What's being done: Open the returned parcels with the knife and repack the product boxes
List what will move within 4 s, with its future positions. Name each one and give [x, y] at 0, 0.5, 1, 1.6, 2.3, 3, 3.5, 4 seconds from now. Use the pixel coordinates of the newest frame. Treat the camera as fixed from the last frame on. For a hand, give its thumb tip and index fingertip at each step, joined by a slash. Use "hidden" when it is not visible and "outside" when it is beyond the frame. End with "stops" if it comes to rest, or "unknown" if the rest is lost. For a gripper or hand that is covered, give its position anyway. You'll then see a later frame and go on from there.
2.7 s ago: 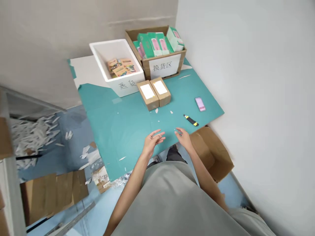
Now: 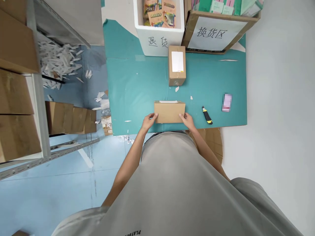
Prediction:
small cardboard parcel with white labels: [169, 111] [169, 108] [168, 116] [168, 116] [164, 115] [165, 113] [171, 111] [179, 109]
left hand: [157, 113]/[156, 114] [157, 120]/[156, 116] [153, 116]/[153, 117] [156, 126]/[155, 120] [151, 122]/[151, 121] [150, 112]/[149, 115] [164, 115]/[162, 110] [187, 120]/[187, 111]
right hand: [179, 113]/[179, 113] [179, 118]/[180, 116] [182, 112]/[182, 114] [179, 122]/[180, 118] [177, 121]/[177, 119] [178, 109]/[178, 113] [188, 109]/[186, 113] [193, 110]/[190, 114]

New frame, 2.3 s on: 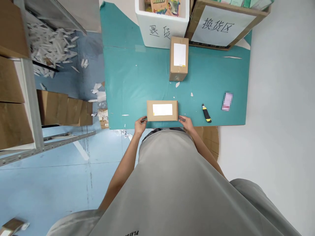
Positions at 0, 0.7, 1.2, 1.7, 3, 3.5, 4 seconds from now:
small cardboard parcel with white labels: [162, 111] [164, 109] [170, 107] [179, 106] [155, 110] [164, 105] [164, 108]
left hand: [149, 118]/[150, 117] [148, 107]/[148, 110] [163, 111]/[161, 106] [186, 117]/[187, 108] unknown
right hand: [176, 118]/[176, 116] [178, 106]/[178, 110] [188, 106]/[186, 110] [193, 108]/[190, 111] [156, 118]/[157, 108] [178, 110]/[178, 108] [180, 117]/[179, 117]

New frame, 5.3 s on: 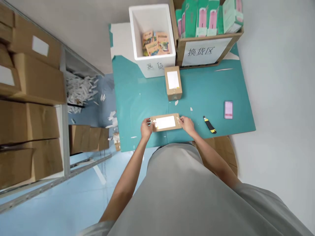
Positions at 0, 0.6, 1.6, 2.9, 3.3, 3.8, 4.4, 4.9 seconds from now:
small cardboard parcel with white labels: [166, 122] [166, 123] [166, 122] [173, 122] [172, 123] [171, 122] [170, 123] [165, 125]
cardboard parcel with white label: [173, 83] [174, 85] [188, 79] stops
black and yellow utility knife: [210, 125] [210, 125] [197, 120] [162, 127] [161, 126] [163, 124] [192, 120] [198, 117]
left hand: [154, 123]/[151, 119] [176, 105]/[171, 96] [161, 125]/[145, 118] [162, 130]/[161, 120] [162, 129]/[161, 120] [162, 129]/[160, 120] [160, 128]/[158, 120] [156, 129]/[152, 122]
right hand: [179, 121]/[179, 121] [174, 96]/[176, 92] [194, 120]/[194, 117] [162, 126]/[165, 123] [160, 126]/[164, 123] [162, 125]/[163, 124] [189, 120]/[188, 121] [193, 118]/[193, 119]

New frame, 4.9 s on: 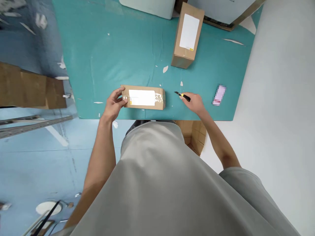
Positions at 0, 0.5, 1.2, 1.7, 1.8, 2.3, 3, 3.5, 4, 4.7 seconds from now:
small cardboard parcel with white labels: [144, 98] [146, 97] [161, 104] stops
black and yellow utility knife: [186, 98] [175, 103] [182, 108] [159, 115] [159, 115] [158, 115] [154, 115] [158, 121] [160, 124] [161, 123]
left hand: [130, 100]/[125, 89] [127, 102]/[123, 91] [150, 102]/[148, 99] [150, 102]/[149, 98] [150, 102]/[148, 98] [151, 102]/[149, 96] [150, 102]/[149, 100] stops
right hand: [180, 97]/[179, 98] [164, 98]/[166, 100] [176, 106]/[176, 105] [155, 115]/[158, 108] [155, 116]/[158, 108] [154, 117]/[157, 108] [150, 118]/[157, 109] [156, 124]/[161, 117] [158, 127]/[162, 118] [159, 124]/[160, 116]

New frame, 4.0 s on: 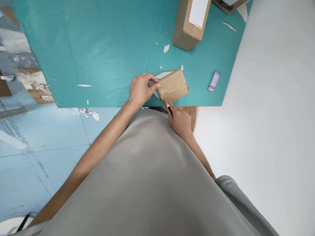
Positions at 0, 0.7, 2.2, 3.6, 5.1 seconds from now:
black and yellow utility knife: [169, 108] [170, 107] [166, 102] [186, 94] [183, 98]
left hand: [159, 86]/[158, 84] [159, 85]/[157, 83] [160, 85]/[158, 83] [154, 94]/[154, 77] [184, 98]/[180, 92]
right hand: [169, 111]/[169, 102] [169, 108]/[167, 100] [166, 103]/[165, 95] [185, 91]/[183, 91] [182, 96]/[183, 92]

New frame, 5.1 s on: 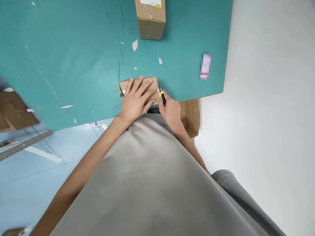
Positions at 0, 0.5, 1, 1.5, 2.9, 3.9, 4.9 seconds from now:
small cardboard parcel with white labels: [139, 90] [141, 91] [140, 92] [131, 93] [140, 91] [139, 92] [145, 87]
black and yellow utility knife: [162, 97] [162, 99] [160, 101] [168, 99] [134, 96] [180, 89] [166, 79]
left hand: [158, 99]/[157, 91] [157, 100]/[159, 91] [156, 101]/[159, 91] [133, 103]/[132, 88] [126, 99]/[122, 89] [122, 98]/[118, 90] unknown
right hand: [159, 96]/[162, 90] [161, 102]/[163, 96] [160, 106]/[162, 100] [164, 98]/[162, 98] [129, 96]/[130, 94] [171, 91]/[171, 91] [157, 82]/[162, 86]

